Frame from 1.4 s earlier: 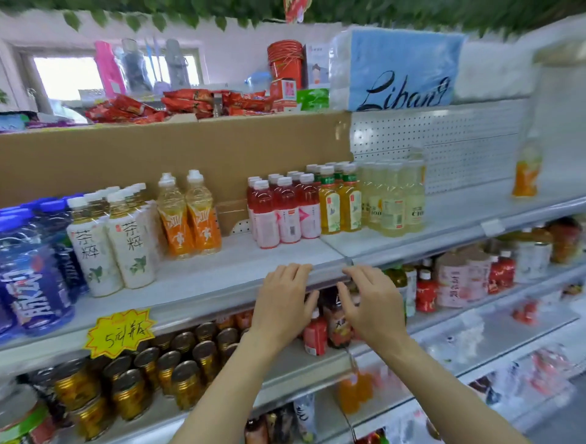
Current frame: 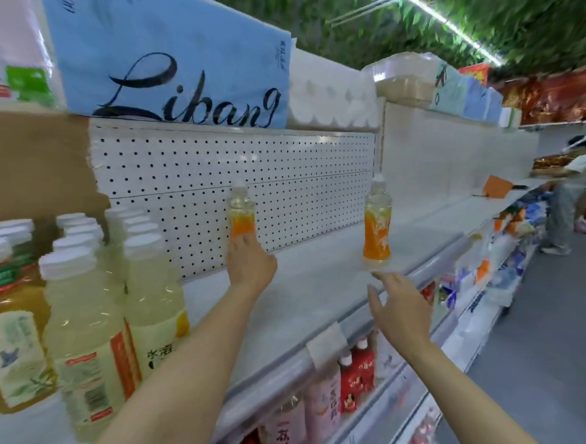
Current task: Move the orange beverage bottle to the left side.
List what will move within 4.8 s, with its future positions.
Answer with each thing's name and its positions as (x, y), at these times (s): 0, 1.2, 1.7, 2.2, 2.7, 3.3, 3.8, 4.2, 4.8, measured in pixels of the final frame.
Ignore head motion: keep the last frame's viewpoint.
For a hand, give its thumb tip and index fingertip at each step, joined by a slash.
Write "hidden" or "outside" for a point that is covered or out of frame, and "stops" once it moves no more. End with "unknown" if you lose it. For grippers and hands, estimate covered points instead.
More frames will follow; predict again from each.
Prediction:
orange drink bottle with white cap: (242, 224) (269, 231) (273, 222) (199, 360) hidden hidden hidden hidden hidden
orange drink bottle with white cap: (377, 222) (363, 225) (348, 234) (324, 358) hidden hidden hidden hidden hidden
left hand: (270, 255)/(251, 238) (288, 240)/(262, 234) (304, 235)/(239, 202) (257, 375)/(137, 314) unknown
right hand: (371, 288)/(375, 273) (352, 235)/(366, 215) (334, 242)/(363, 205) (294, 371)/(341, 287) unknown

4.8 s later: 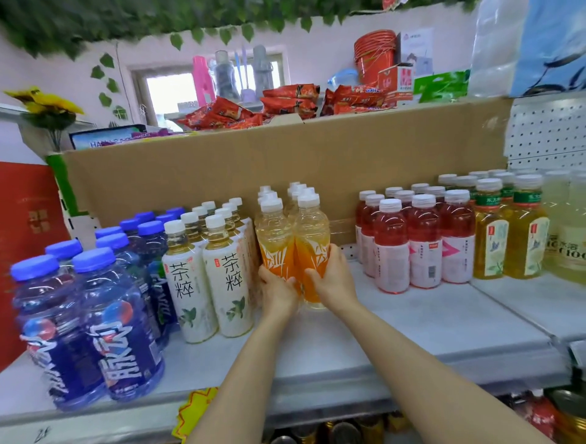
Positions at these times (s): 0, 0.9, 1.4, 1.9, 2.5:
left hand: (289, 275)/(264, 265) (289, 277)/(261, 266) (310, 266)/(264, 239) (387, 262)/(358, 224) (438, 264)/(378, 221)
right hand: (306, 268)/(321, 249) (306, 270)/(322, 255) (321, 284)/(334, 263) (396, 275)/(415, 237) (443, 253)/(468, 210)

